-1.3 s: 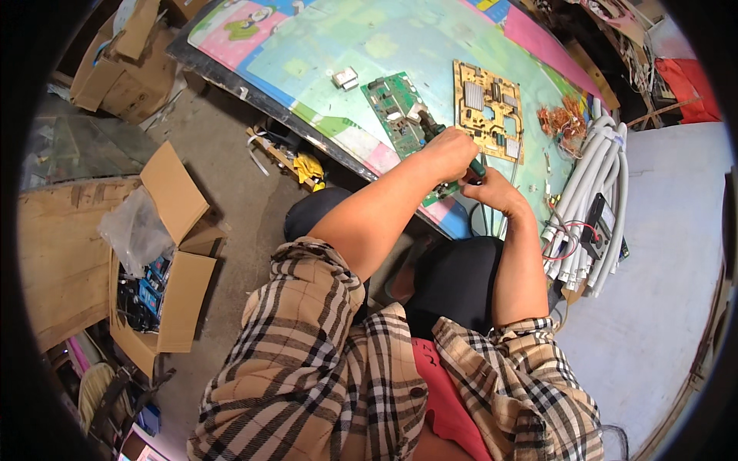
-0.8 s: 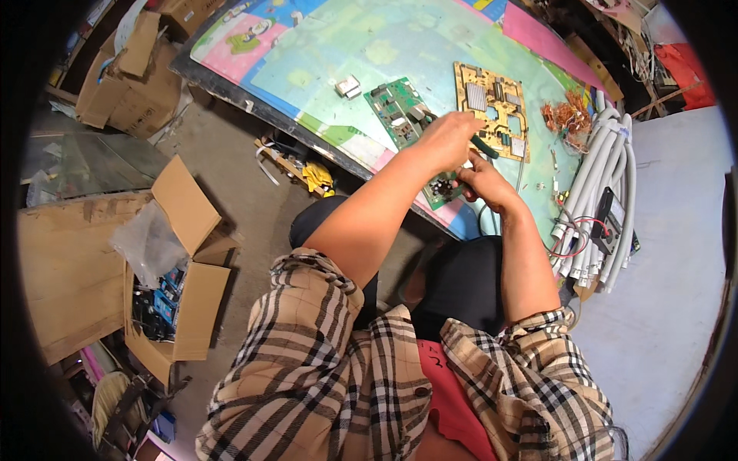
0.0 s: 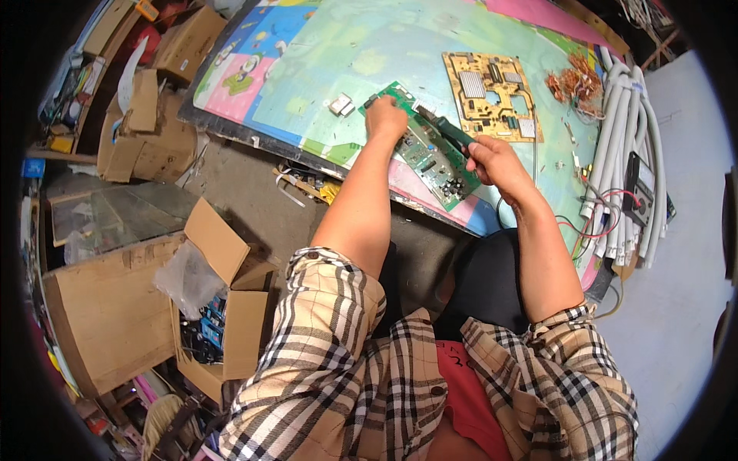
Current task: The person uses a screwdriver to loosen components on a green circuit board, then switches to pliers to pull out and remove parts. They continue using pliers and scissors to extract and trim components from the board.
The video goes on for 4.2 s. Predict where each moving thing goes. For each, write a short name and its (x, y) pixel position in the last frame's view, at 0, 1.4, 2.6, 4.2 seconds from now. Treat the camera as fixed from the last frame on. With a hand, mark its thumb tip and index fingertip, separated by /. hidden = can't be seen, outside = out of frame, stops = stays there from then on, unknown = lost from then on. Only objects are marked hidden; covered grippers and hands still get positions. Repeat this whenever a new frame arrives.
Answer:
green-handled pliers: (451, 133) (501, 110) (514, 109) (496, 111)
left hand: (396, 109)/(393, 100) (342, 93)/(323, 91) (435, 168)/(433, 163) (445, 189)/(436, 174)
right hand: (471, 146)/(465, 152) (512, 123)/(499, 129) (515, 117)/(499, 128) (500, 123)/(488, 137)

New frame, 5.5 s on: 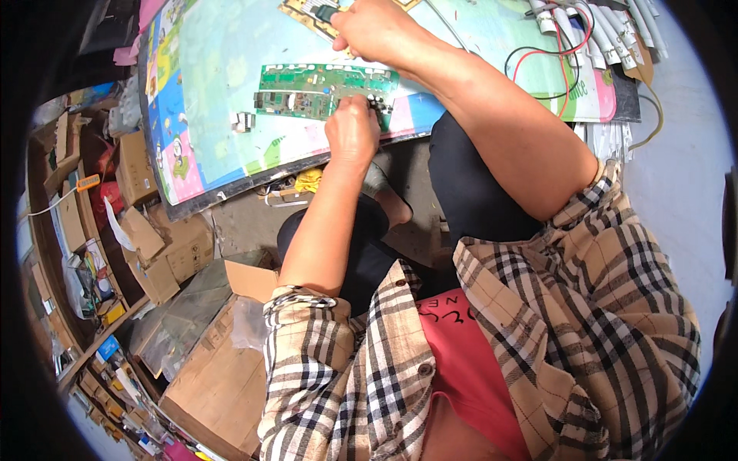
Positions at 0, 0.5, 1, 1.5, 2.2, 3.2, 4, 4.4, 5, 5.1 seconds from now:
green-handled pliers: (329, 14) (334, 15) (324, 47) (321, 88) (341, 48) (422, 128) (407, 118) (414, 132) (431, 118) (434, 117)
left hand: (369, 111)/(362, 108) (373, 111)/(367, 109) (310, 69)/(336, 74) (301, 69)/(311, 65) (300, 51)/(322, 43) (381, 109)/(347, 90) (384, 110)/(350, 91) stops
right hand: (333, 27)/(347, 42) (344, 21)/(350, 42) (337, 55)/(350, 67) (363, 104)/(340, 81) (377, 74)/(366, 65) (431, 135)/(418, 142) (413, 109)/(397, 122) (422, 146)/(417, 147) (454, 144)/(454, 131) (457, 138)/(457, 125)

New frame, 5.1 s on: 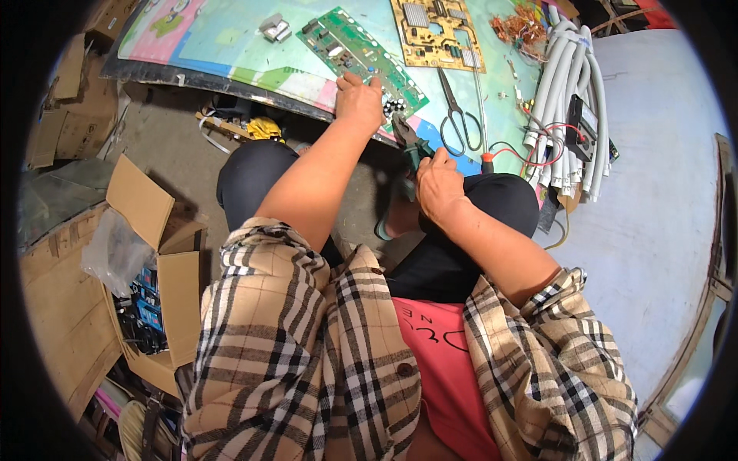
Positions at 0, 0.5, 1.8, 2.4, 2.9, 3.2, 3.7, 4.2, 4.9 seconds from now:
green-handled pliers: (417, 151) (423, 148) (411, 152) (419, 155) (423, 151) (426, 144) (427, 136) (436, 141) (426, 166)
right hand: (424, 178)/(430, 168) (433, 177)/(441, 166) (427, 156)/(394, 151) (427, 184)/(434, 177) (436, 183)/(440, 173) (446, 174)/(449, 165) (443, 160)/(450, 150) (447, 171)/(456, 159) (428, 199)/(424, 194)

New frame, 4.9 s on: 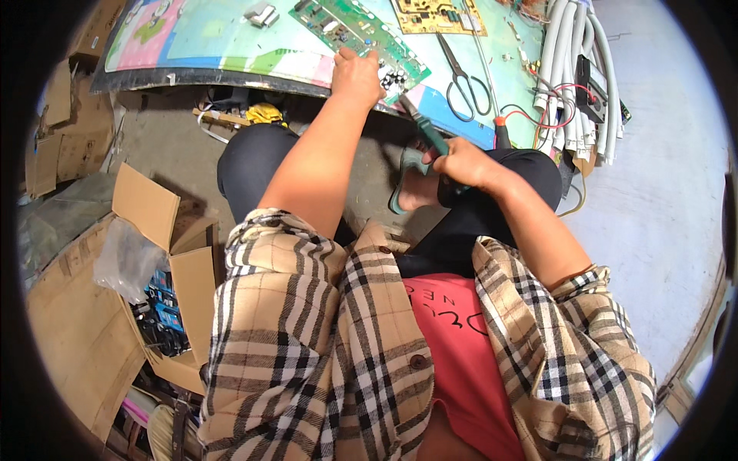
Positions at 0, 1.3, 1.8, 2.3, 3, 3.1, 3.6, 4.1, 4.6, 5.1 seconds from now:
green-handled pliers: (430, 134) (445, 113) (441, 114) (428, 116) (435, 110) (437, 110) (447, 107) (426, 137) (468, 124) (437, 134)
left hand: (379, 91)/(370, 57) (380, 91)/(371, 58) (382, 88)/(373, 55) (383, 86)/(374, 55) (375, 72)/(373, 57) (376, 71)/(373, 57) (386, 84)/(376, 51) (375, 73)/(375, 57) (384, 76)/(366, 38) (395, 93)/(392, 88)
right hand: (436, 167)/(432, 164) (462, 125)/(455, 131) (455, 121)/(449, 125) (425, 120)/(421, 129) (456, 132)/(460, 126) (457, 132)/(462, 123) (472, 124)/(474, 114) (441, 158)/(427, 159) (453, 150)/(448, 144) (418, 159)/(410, 153)

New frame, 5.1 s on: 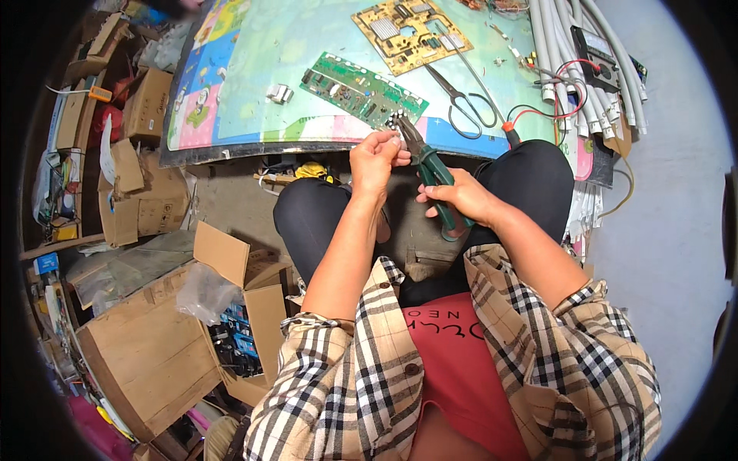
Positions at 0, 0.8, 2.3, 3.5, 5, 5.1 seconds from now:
green-handled pliers: (429, 166) (443, 162) (526, 95) stops
large dark scissors: (457, 97) (457, 97) (460, 100) (422, 157) stops
small round dark component: (398, 139) (389, 136) (372, 129) (345, 129) stops
left hand: (397, 138)/(397, 133) (383, 141)/(384, 130) (364, 134)/(372, 122) (337, 132)/(338, 122) stops
right hand: (428, 190)/(425, 186) (437, 173)/(434, 174) (465, 118)/(476, 115) (430, 183)/(445, 164) (424, 188)/(436, 171) (425, 184)/(441, 161)

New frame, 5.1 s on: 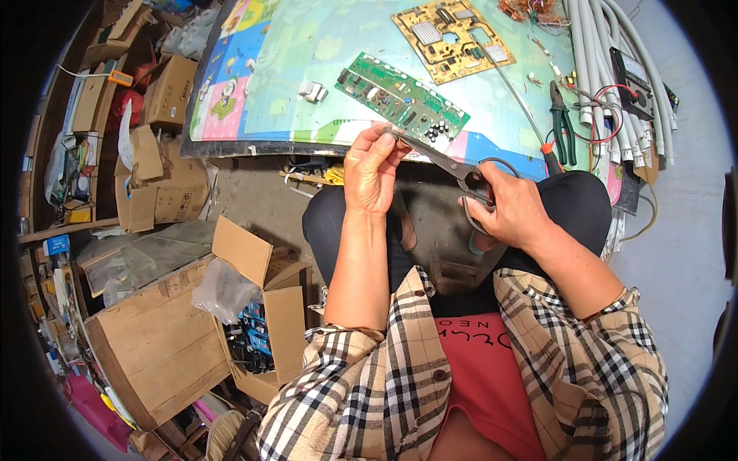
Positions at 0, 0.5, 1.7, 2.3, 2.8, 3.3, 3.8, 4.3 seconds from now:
large dark scissors: (462, 173) (462, 170) (451, 124) (449, 137) (474, 113) (466, 97) (509, 116) (521, 105)
small round dark component: (392, 135) (393, 130) (394, 64) (383, 72) (374, 78) (389, 79) (417, 72) (408, 76)
left hand: (387, 137)/(385, 125) (391, 136)/(390, 125) (383, 59)/(401, 87) (373, 64)/(384, 94) (357, 66)/(376, 98) (372, 66)/(392, 98) (402, 59)/(417, 92) (398, 68)/(395, 102)
right hand: (468, 200)/(484, 178) (468, 198)/(486, 181) (448, 158)/(469, 151) (453, 159)/(456, 190) (473, 145)/(477, 168) (461, 137)/(484, 139) (525, 124)/(528, 120) (422, 80)/(413, 63)

